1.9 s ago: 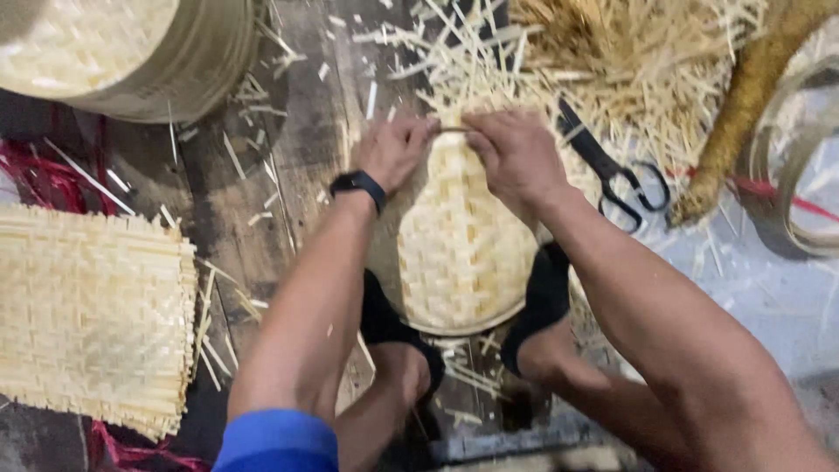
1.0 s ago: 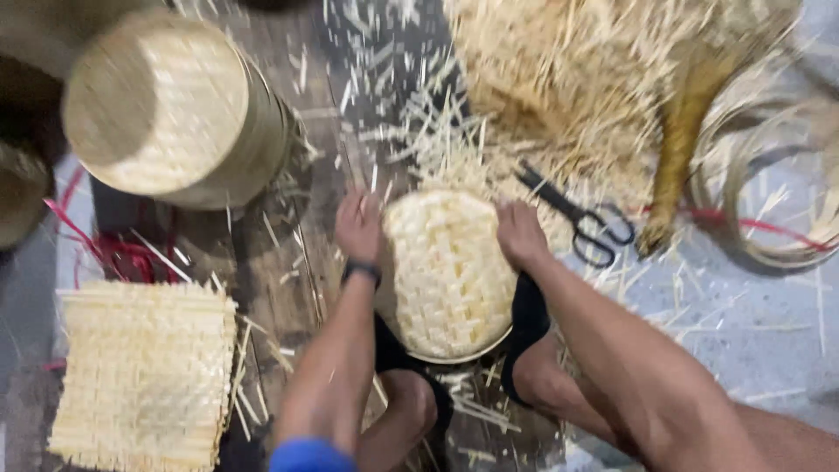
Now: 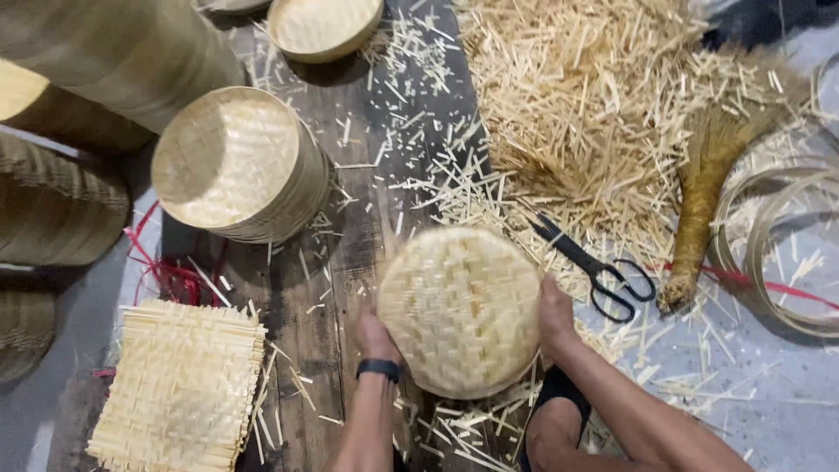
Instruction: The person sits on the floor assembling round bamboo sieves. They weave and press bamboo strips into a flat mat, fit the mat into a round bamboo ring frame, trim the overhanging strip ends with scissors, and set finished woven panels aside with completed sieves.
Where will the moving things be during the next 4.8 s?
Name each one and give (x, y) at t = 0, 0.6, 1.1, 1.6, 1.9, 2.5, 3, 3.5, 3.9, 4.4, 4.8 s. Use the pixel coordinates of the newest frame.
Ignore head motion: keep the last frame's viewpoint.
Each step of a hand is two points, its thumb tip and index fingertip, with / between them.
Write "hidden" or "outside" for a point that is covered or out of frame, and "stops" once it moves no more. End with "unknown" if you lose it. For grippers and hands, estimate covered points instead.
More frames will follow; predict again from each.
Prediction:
round wooden mold: hidden (472, 316) (466, 313) (463, 311) (463, 314) (462, 319) stops
black scissors: (591, 267) (591, 267) (583, 294) (549, 288) (519, 271) (529, 271) (536, 271) (535, 274) (518, 268) (528, 296) (554, 287)
left hand: (365, 294)/(381, 295) (415, 292)/(384, 286) (495, 276)/(423, 280) (506, 319)/(469, 272) (505, 327)/(473, 275) (491, 356)/(486, 293) (476, 372)/(493, 312) (495, 350)/(458, 302) (486, 365)/(468, 309) (477, 379)/(474, 321) (481, 379)/(477, 319)
right hand: (552, 273)/(526, 283) (576, 290)/(582, 284) (593, 332)/(604, 321) (566, 304)/(587, 304) (548, 294)/(570, 278) (555, 290)/(578, 283) (563, 285)/(580, 281) (568, 290)/(576, 284) (550, 285)/(570, 284) (552, 327)/(575, 302) (573, 305)/(589, 306)

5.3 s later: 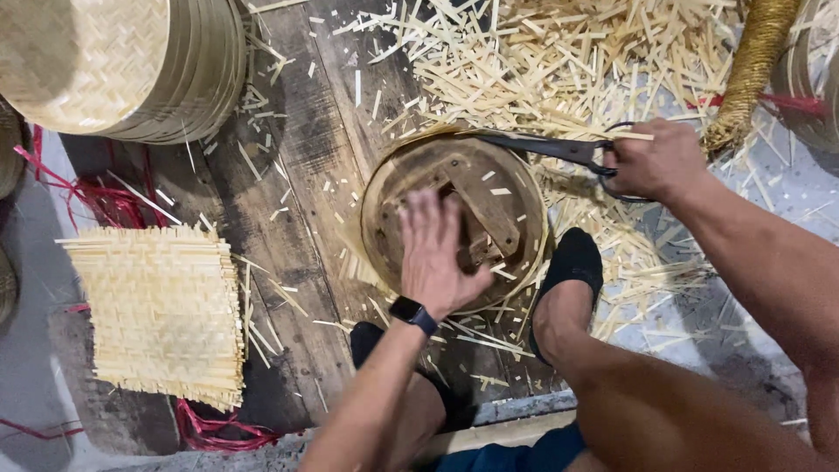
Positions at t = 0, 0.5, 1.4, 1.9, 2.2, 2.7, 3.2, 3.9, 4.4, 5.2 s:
round woven bamboo sieve: (454, 222) (449, 219) (451, 224) (446, 228) (451, 224) (460, 222) (462, 227) (472, 238) (463, 235) (481, 223)
round wooden mold: (454, 222) (449, 219) (451, 224) (446, 228) (451, 226) (459, 224) (462, 228) (471, 243) (471, 243) (476, 231)
black scissors: (570, 149) (561, 139) (559, 145) (526, 149) (540, 146) (520, 140) (543, 141) (642, 127) stops
left hand: (469, 260)/(468, 210) (508, 242)/(449, 178) (483, 289)/(496, 211) (512, 245)/(451, 203) (512, 265)/(469, 207) (502, 291)/(482, 221) (462, 312)/(490, 242) (493, 136)/(481, 130) (505, 149)/(482, 143) (391, 227)/(384, 222)
right hand: (606, 161)/(629, 163) (598, 161)/(615, 152) (594, 167)/(618, 156) (560, 172)/(588, 153) (565, 162)/(599, 146) (555, 155)/(592, 138) (571, 164)/(605, 139) (565, 201)/(579, 189) (541, 214)/(552, 215) (566, 239)/(575, 230)

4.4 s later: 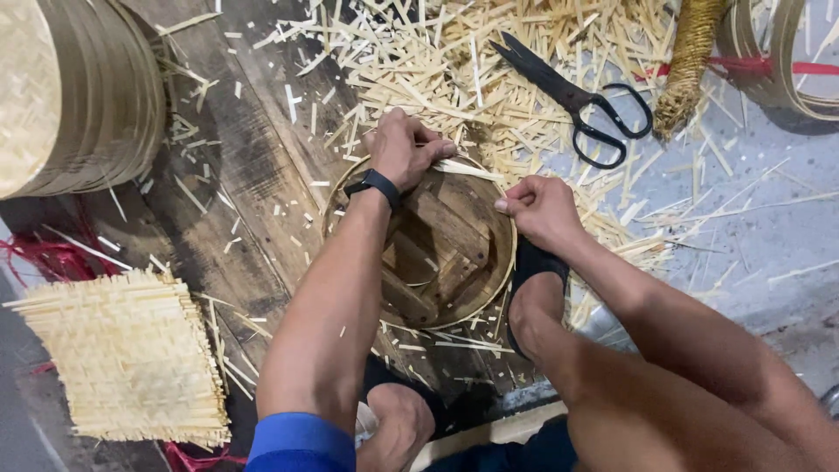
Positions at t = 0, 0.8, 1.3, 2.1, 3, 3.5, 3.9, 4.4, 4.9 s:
round woven bamboo sieve: (422, 240) (434, 230) (408, 202) (407, 200) (356, 206) (304, 203) (387, 209) (345, 235) (344, 212)
round wooden mold: (430, 245) (434, 234) (417, 198) (423, 190) (404, 235) (486, 206) (462, 203) stops
left hand: (450, 148)/(427, 145) (351, 241)/(345, 237) (389, 275)/(379, 276) (398, 281)/(394, 282) (305, 303)/(289, 262) (168, 252)/(198, 239) (276, 203)/(272, 203) (503, 276)/(479, 226) (494, 271)/(475, 225)
right hand: (498, 208)/(510, 207) (524, 232)/(534, 219) (511, 216)/(517, 209) (518, 214)/(529, 212) (391, 213)/(360, 206) (556, 187)/(516, 186) (530, 223)/(514, 228) (525, 188)/(518, 179) (509, 193)/(512, 188)

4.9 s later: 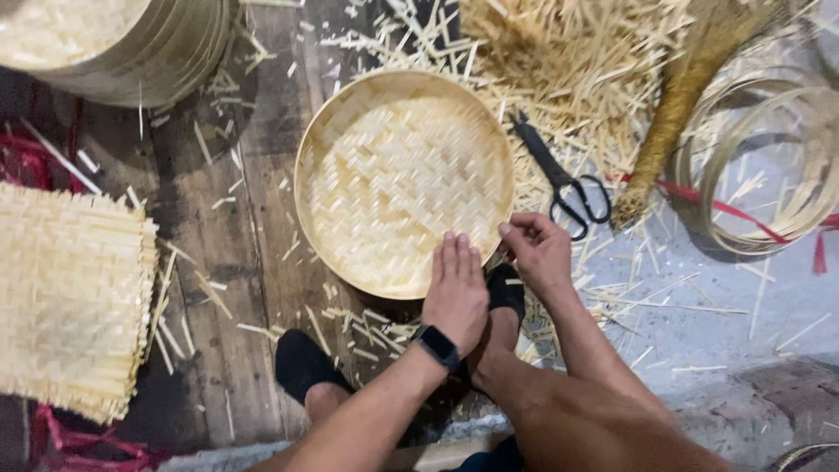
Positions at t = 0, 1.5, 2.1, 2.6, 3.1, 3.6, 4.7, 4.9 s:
round woven bamboo sieve: (405, 184) (80, 64) stops
square woven bamboo mat: (66, 299) (66, 299) (24, 304) (450, 216) (436, 210) (432, 196) (444, 201) (440, 199)
left hand: (476, 288)/(470, 245) (175, 210)/(71, 167) outside/(14, 328) (434, 330)/(441, 304) (354, 240)/(327, 229) (487, 304)/(509, 260) (432, 247)/(426, 248) (411, 226)/(402, 216)
right hand: (505, 226)/(507, 224) (527, 272)/(532, 271) (520, 269)/(526, 270) (526, 224)/(518, 219) (480, 241)/(511, 199) (436, 255)/(427, 218) (445, 269)/(450, 234) (442, 266)/(440, 224)

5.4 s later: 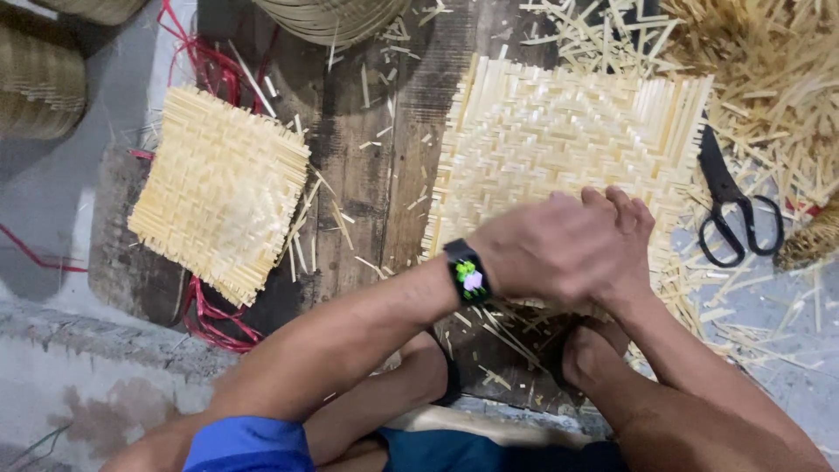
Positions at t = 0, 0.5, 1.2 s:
left hand: (595, 249)/(591, 234) (464, 198)/(438, 192) (455, 201)/(443, 193)

